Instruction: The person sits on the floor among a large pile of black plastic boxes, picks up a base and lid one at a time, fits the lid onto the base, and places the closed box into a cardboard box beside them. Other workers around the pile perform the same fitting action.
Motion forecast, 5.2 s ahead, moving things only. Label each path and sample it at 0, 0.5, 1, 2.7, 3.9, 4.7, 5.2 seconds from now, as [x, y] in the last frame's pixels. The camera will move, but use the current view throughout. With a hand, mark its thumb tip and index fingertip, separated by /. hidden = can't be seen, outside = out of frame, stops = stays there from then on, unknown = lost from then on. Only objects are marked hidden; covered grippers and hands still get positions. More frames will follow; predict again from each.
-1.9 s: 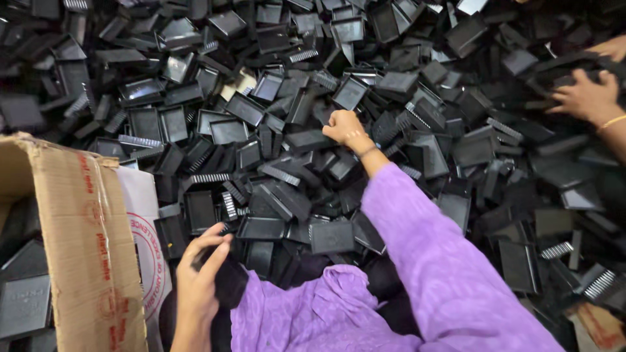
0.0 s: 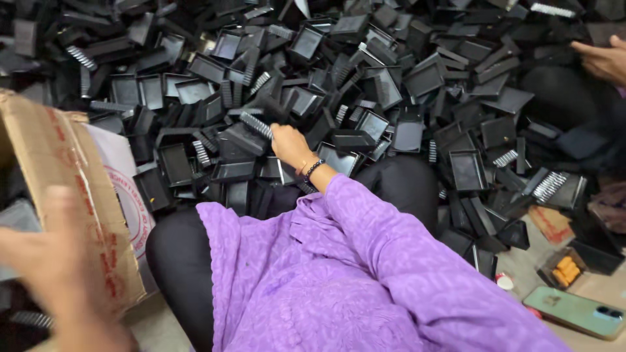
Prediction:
black plastic box base: [257, 125] [266, 186] [262, 211] hidden hidden hidden hidden
black plastic box base: hidden hidden hidden [331, 106] [274, 190] [259, 203] outside
black plastic box lid: hidden hidden hidden hidden [280, 151] [245, 186] outside
right hand: [274, 137]/[275, 126] [294, 197]/[293, 199] [392, 129]/[395, 119] [325, 118]/[331, 106] [276, 170]/[291, 133] [264, 215]/[260, 176] [235, 177]/[235, 147]

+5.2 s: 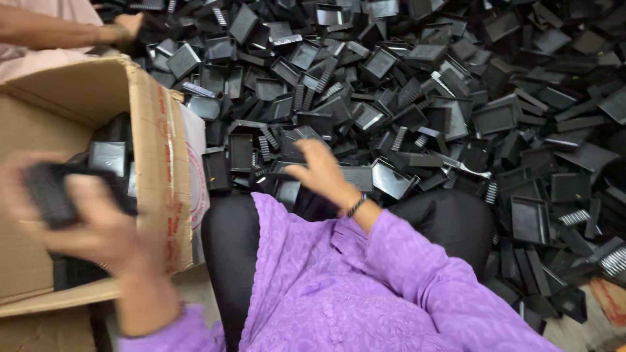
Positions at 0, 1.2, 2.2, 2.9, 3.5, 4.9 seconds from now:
black plastic box base: hidden [286, 178] [291, 182] [292, 181] [282, 180] [305, 180]
left hand: [100, 179]/[65, 167] [270, 155]/[278, 151] [279, 155]/[282, 153] [285, 154]/[287, 149] [274, 153]/[277, 151] [311, 176]/[297, 153]
right hand: [289, 175]/[296, 148] [345, 125]/[351, 108] [328, 154]/[331, 133] [424, 183]/[444, 164] [388, 154]/[392, 132] [312, 210]/[320, 177]

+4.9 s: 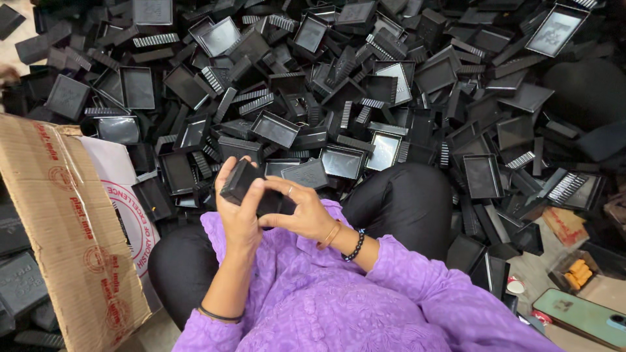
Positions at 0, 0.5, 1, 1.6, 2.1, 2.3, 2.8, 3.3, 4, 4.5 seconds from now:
black plastic box base: [250, 190] [66, 246] hidden hidden hidden hidden hidden hidden hidden hidden
black plastic box lid: [246, 183] [63, 233] hidden hidden hidden hidden hidden hidden hidden hidden
black plastic box base: hidden hidden [265, 177] [228, 187] [241, 188] [244, 190] [272, 201] [257, 200] [238, 199] hidden
black plastic box lid: hidden hidden hidden hidden hidden [329, 102] [282, 172] [261, 190] [238, 193] hidden
left hand: [255, 185]/[234, 162] [111, 247]/[62, 234] [254, 175]/[244, 168] [212, 173]/[210, 155] [220, 170]/[225, 155] [226, 169]/[232, 157] [259, 160]/[275, 153] [205, 181]/[234, 157] [245, 188]/[228, 165] [11, 256]/outside
right hand: [266, 219]/[266, 183] [271, 179]/[268, 160] [281, 194]/[282, 176] [282, 131]/[273, 113] [321, 124]/[322, 104] [315, 136]/[310, 106] [284, 193]/[297, 169] [267, 223]/[266, 185] [261, 208]/[254, 190] [317, 127]/[319, 127]

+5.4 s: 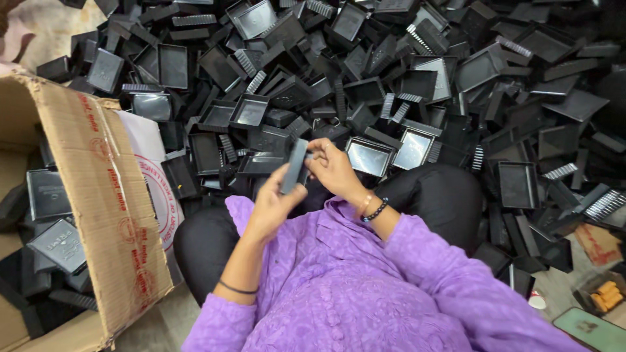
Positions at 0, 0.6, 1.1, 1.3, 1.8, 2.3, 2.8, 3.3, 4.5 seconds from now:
black plastic box base: [294, 166] [262, 184] [277, 188] [268, 201] [34, 232] hidden hidden hidden hidden
black embossed plastic box lid: [328, 159] [325, 155] [282, 182] [273, 196] [33, 226] hidden hidden hidden hidden
black plastic box base: hidden hidden hidden hidden [332, 137] [271, 185] [270, 202] [317, 190] [276, 189]
black plastic box lid: hidden hidden hidden hidden hidden hidden [407, 129] [388, 122] [279, 184]
left hand: [298, 185]/[291, 162] [224, 157]/[251, 145] [242, 158]/[273, 150] [230, 174]/[262, 170] [56, 249]/[24, 248] [256, 162]/[240, 143] [255, 185]/[255, 170] [324, 156]/[324, 153] [274, 183]/[263, 152]
right hand: [305, 161]/[306, 149] [331, 176]/[321, 147] [287, 199]/[285, 172] [283, 227]/[277, 187] [319, 161]/[313, 152] [307, 198]/[303, 184] [409, 136]/[421, 126] [390, 135]/[400, 123] [288, 204]/[286, 171]

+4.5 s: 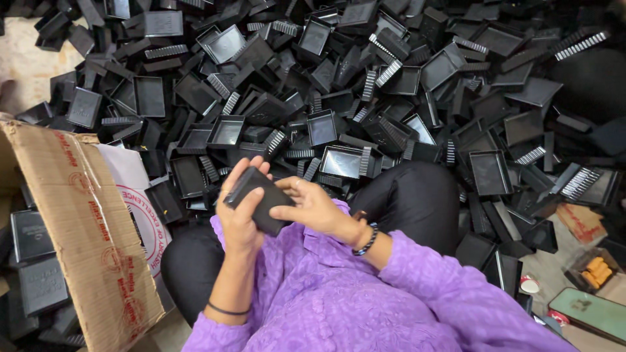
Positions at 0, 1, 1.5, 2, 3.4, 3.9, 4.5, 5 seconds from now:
black plastic box base: hidden [250, 188] [253, 212] [275, 216] [284, 192] [276, 194] [137, 223] hidden
black plastic box lid: hidden hidden hidden [432, 98] [288, 180] [274, 187] [136, 218] hidden
left hand: [256, 197]/[243, 169] [230, 178]/[238, 163] [235, 191]/[241, 180] [262, 195]/[260, 186] [246, 155]/[280, 145] [272, 187]/[261, 159] [189, 219]/[148, 182] [243, 180]/[217, 147]
right hand: [270, 217]/[266, 184] [324, 184]/[333, 157] [340, 144]/[350, 106] [423, 111]/[429, 106] [291, 205]/[292, 172] [280, 225]/[278, 189] [319, 177]/[315, 158] [373, 119]/[373, 108]

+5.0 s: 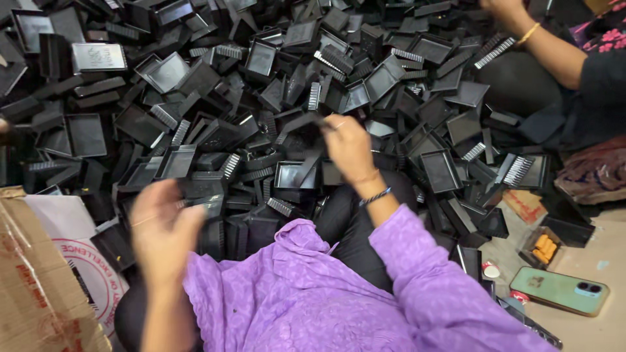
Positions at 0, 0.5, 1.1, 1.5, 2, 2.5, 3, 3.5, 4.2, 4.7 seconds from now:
black plastic box half: [303, 132] [306, 173] hidden hidden hidden hidden hidden hidden hidden hidden
black plastic box base: hidden hidden [259, 191] [204, 228] [242, 237] [229, 229] [220, 236] [218, 233] [198, 256] hidden
black plastic box lid: hidden hidden hidden [317, 155] [238, 197] [232, 221] [223, 230] [221, 227] [198, 250] hidden
left hand: [198, 212]/[165, 181] [240, 185]/[247, 171] [279, 206]/[252, 170] [186, 210]/[173, 203] [225, 197]/[230, 196] [177, 208]/[211, 191] [181, 207]/[202, 203] [159, 227]/[195, 198] [154, 243]/[158, 249] [50, 267]/outside
right hand: [326, 133]/[324, 122] [368, 110]/[370, 103] [281, 209]/[282, 208] [307, 174]/[307, 169] [249, 227]/[253, 182] [236, 253]/[234, 216] [243, 257]/[236, 221] [227, 258]/[219, 223] [238, 257]/[232, 235] [316, 117]/[318, 110]

